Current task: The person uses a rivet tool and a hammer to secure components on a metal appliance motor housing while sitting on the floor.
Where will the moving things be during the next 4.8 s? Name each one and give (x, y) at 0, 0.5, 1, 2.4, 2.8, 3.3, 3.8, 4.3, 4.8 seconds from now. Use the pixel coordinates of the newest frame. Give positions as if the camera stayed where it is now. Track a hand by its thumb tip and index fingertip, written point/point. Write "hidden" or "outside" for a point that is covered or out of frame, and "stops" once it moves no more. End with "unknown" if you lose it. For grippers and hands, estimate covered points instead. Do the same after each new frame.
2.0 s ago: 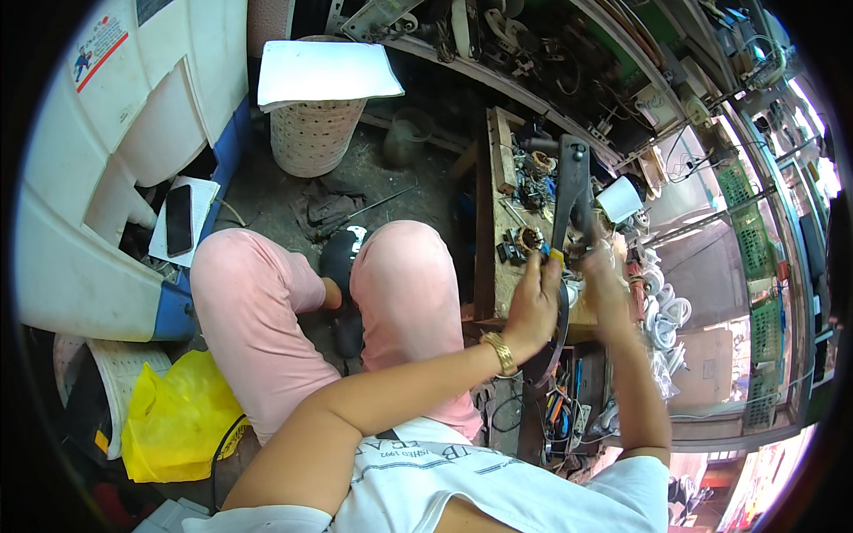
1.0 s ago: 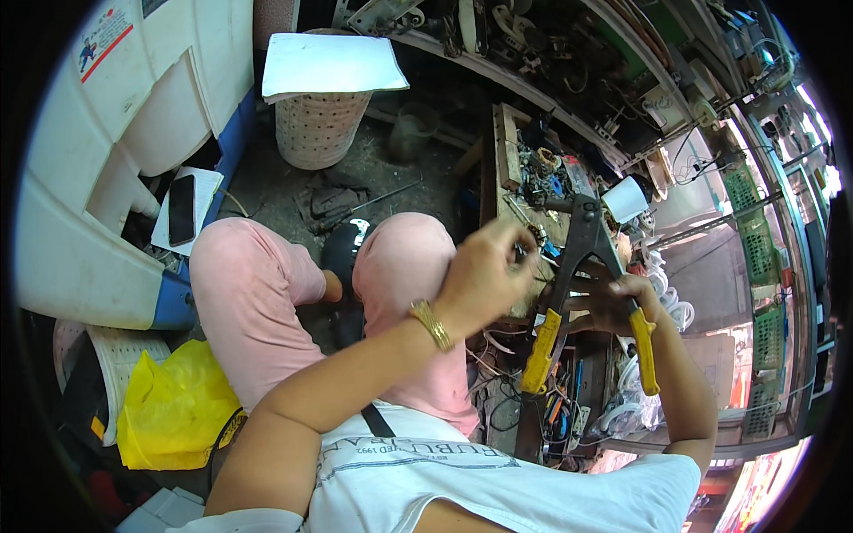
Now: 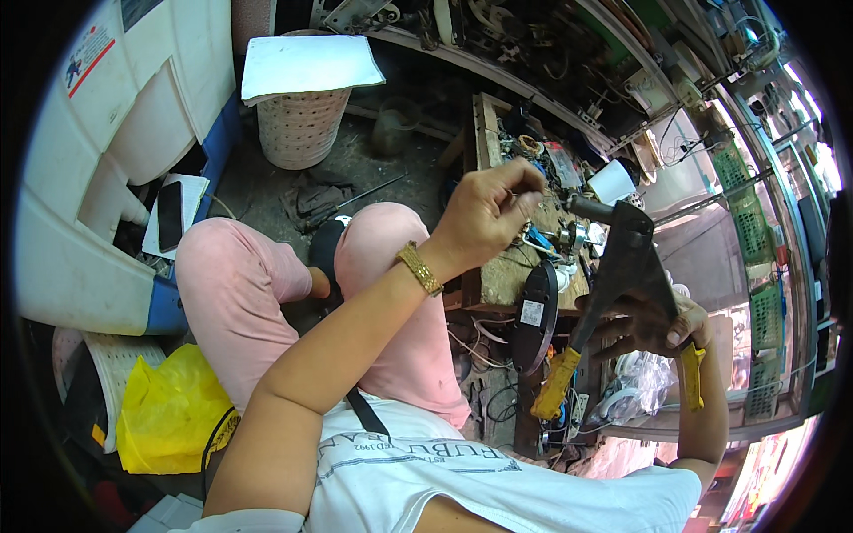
rivet tool with yellow handles: (624, 273) (629, 284) (608, 235) (511, 165) (526, 153) (567, 169) (549, 218) (568, 242) (619, 281)
small silver rivet: (552, 192) (572, 209) hidden hidden hidden hidden hidden hidden (568, 206)
left hand: (533, 197)/(534, 193) (559, 205)/(560, 201) (573, 320)/(569, 324) (502, 233)/(487, 229) (496, 226)/(485, 238) (539, 253)/(531, 242) (540, 336)/(516, 262) (523, 308)/(508, 279) (559, 222)/(554, 197)
right hand: (674, 348)/(606, 277) (672, 361)/(611, 285) (662, 272)/(622, 237) (549, 182)/(541, 164) (569, 191)/(566, 169) (586, 251)/(588, 218) (573, 276)/(550, 233) (590, 263)/(579, 224) (652, 294)/(637, 250)

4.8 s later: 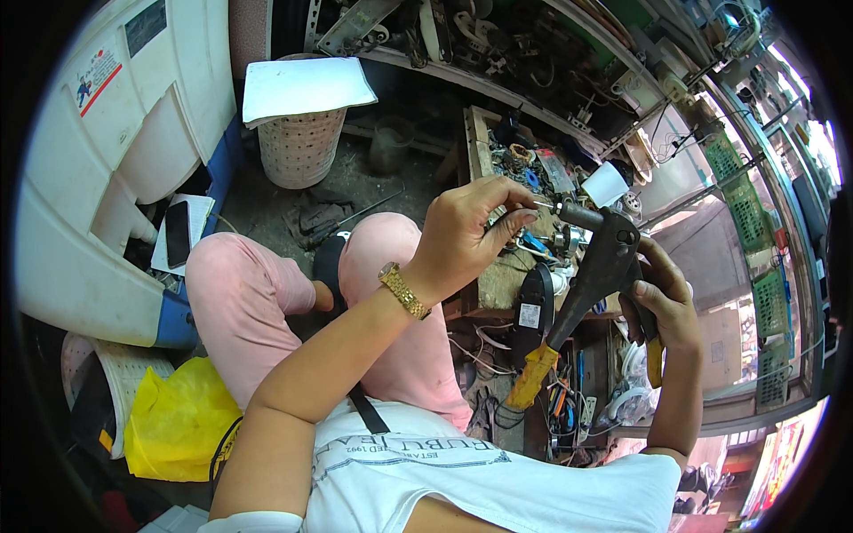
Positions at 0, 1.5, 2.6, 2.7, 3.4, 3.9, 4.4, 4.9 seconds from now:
rivet tool with yellow handles: (604, 273) (580, 258) (604, 296) (607, 298) (609, 299) (605, 298) stops
small silver rivet: (544, 204) hidden (542, 216) (544, 217) (558, 233) stops
left hand: (536, 219)/(530, 196) (530, 299)/(526, 288) (534, 224)/(526, 207) (535, 225)/(525, 209) (553, 241)/(535, 226) (559, 254)/(549, 238) (559, 241)/(543, 227) (545, 238)/(552, 230)
right hand: (636, 283)/(620, 242) (605, 269)/(553, 254) (640, 304)/(580, 285) (640, 305)/(581, 286) (641, 316)/(579, 296) (639, 314)/(581, 283) (640, 315)/(581, 295) (629, 319)/(573, 293)

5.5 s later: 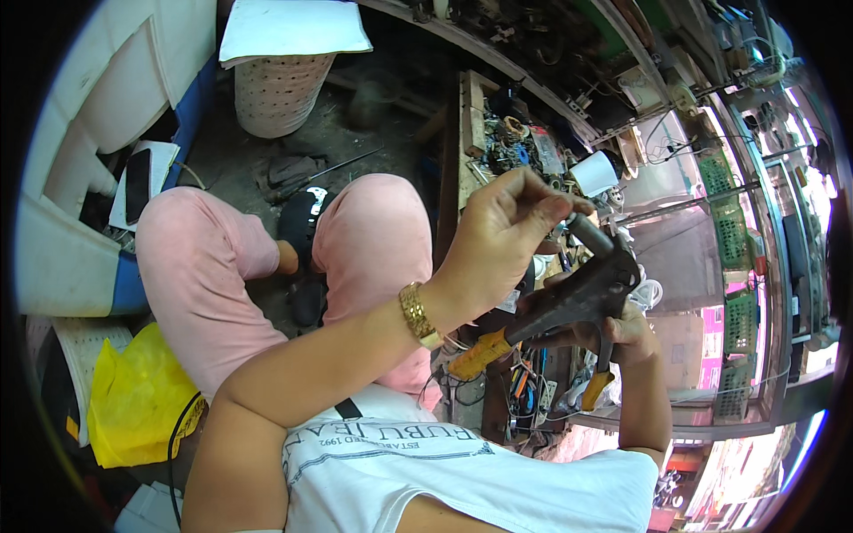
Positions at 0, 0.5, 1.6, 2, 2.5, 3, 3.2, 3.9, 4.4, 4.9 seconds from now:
rivet tool with yellow handles: (589, 293) (589, 124) (345, 217) (345, 218) (343, 215) stops
left hand: (566, 197)/(563, 207) (545, 4)/(552, 10) (316, 193)/(311, 196) (316, 193)/(312, 196) (316, 194)/(312, 196) (314, 194)/(311, 197) (318, 198)/(311, 198) (362, 237)/(347, 246) (363, 245)/(336, 237) (368, 238)/(371, 244)
right hand: (616, 327)/(553, 278) (641, 82)/(567, 70) (345, 196)/(350, 206) (343, 201)/(346, 209) (343, 193)/(344, 206) (332, 201)/(346, 211) (339, 199)/(349, 208) (334, 195)/(350, 206) stops

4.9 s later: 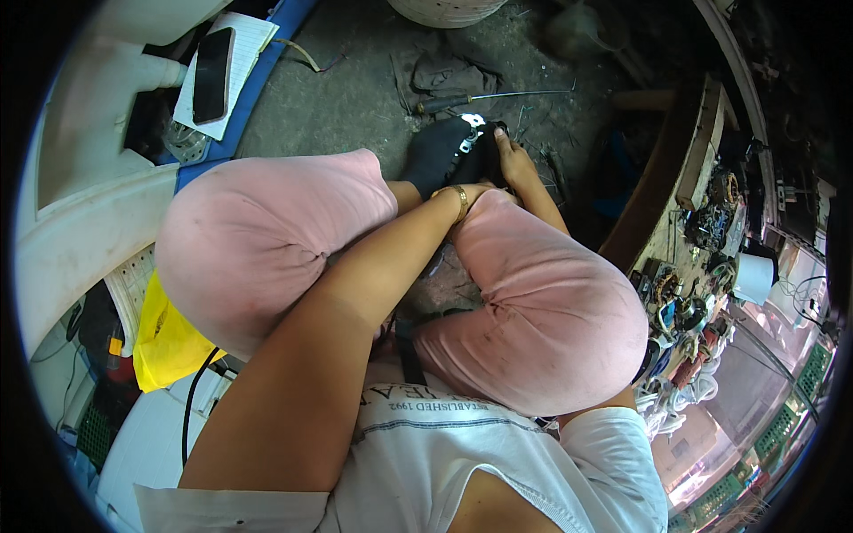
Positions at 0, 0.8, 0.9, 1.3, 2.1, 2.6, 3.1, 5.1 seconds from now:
left hand: (513, 210)/(512, 210) (492, 206)/(483, 199) (493, 206)/(485, 200) (511, 206)/(507, 209) (527, 206)/(527, 214) (519, 188)/(520, 196) (518, 195)/(519, 186) (522, 150)/(521, 177)
right hand: (498, 130)/(505, 143) (491, 129)/(500, 146) (491, 126)/(500, 142) (491, 125)/(503, 137) (489, 120)/(501, 115) (479, 123)/(489, 119) (512, 181)/(508, 179) (494, 177)/(492, 174)

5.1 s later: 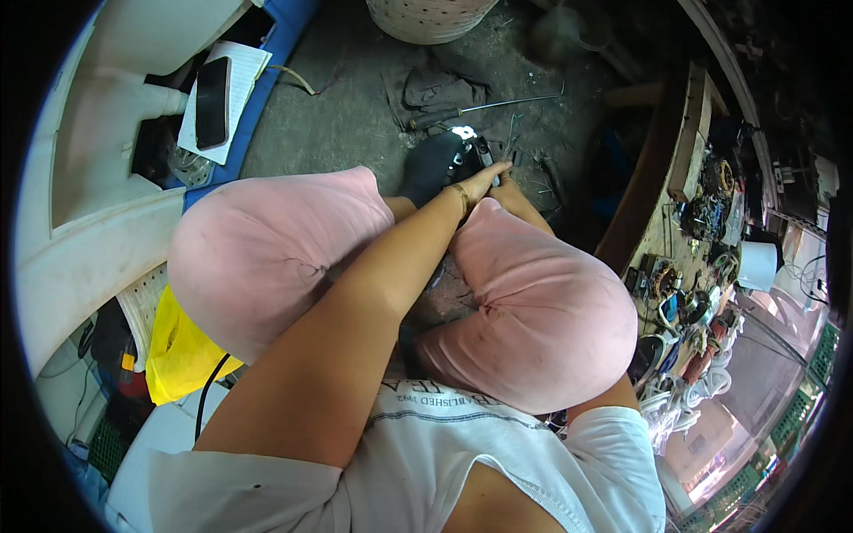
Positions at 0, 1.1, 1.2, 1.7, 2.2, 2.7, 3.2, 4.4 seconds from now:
rivet tool with yellow handles: (484, 156) (483, 162) (478, 156) (512, 169) (510, 183) hidden hidden hidden
round silver motor housing: (462, 140) (462, 140) (462, 140) (462, 137) (460, 153) (630, 196) (630, 345) (696, 244)
left hand: (510, 158)/(513, 184) (509, 174)/(505, 194) (504, 171)/(505, 190) (489, 161)/(477, 155) (458, 151)/(449, 129) (556, 199)/(597, 189) (603, 287)/(620, 226) (640, 229)/(699, 200)
right hand: (486, 186)/(484, 184) (485, 183)/(498, 171) (480, 179)/(494, 168) (502, 188)/(496, 187) (492, 188)/(517, 203) (652, 170)/(631, 128) (693, 285)/(661, 231) (735, 182)/(682, 156)

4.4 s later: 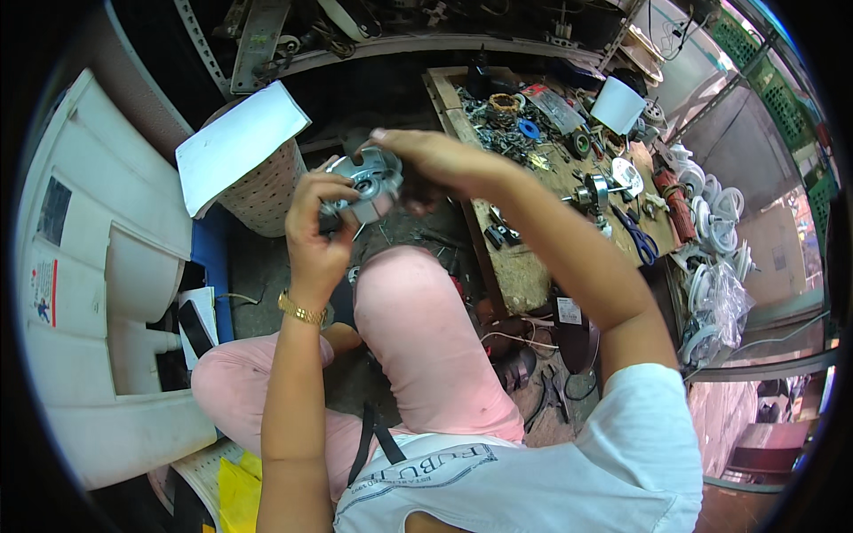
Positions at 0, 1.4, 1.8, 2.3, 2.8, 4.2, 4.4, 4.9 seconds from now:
rivet tool with yellow handles: hidden (420, 287) (416, 272) (447, 220) (504, 209) (510, 212) (507, 206) (568, 174)
round silver motor housing: (363, 187) (344, 246) (329, 247) (342, 231) (350, 210) (315, 233) (315, 240) (497, 365)
small silver rivet: hidden (358, 201) (324, 207) (343, 181) (360, 150) (294, 153) (292, 166) (512, 254)
left hand: (365, 213)/(346, 173) (355, 197)/(356, 200) (323, 193)/(325, 197) (337, 173)/(337, 181) (352, 136)/(354, 141) (273, 145)/(282, 152) (276, 159)/(281, 168) (522, 259)/(523, 252)
right hand: (387, 129)/(373, 156) (366, 202)/(379, 190) (407, 286)/(427, 275) (449, 196)/(441, 188) (539, 198)/(480, 166) (480, 190)/(490, 206) (482, 189)/(497, 206) (615, 179)/(535, 166)

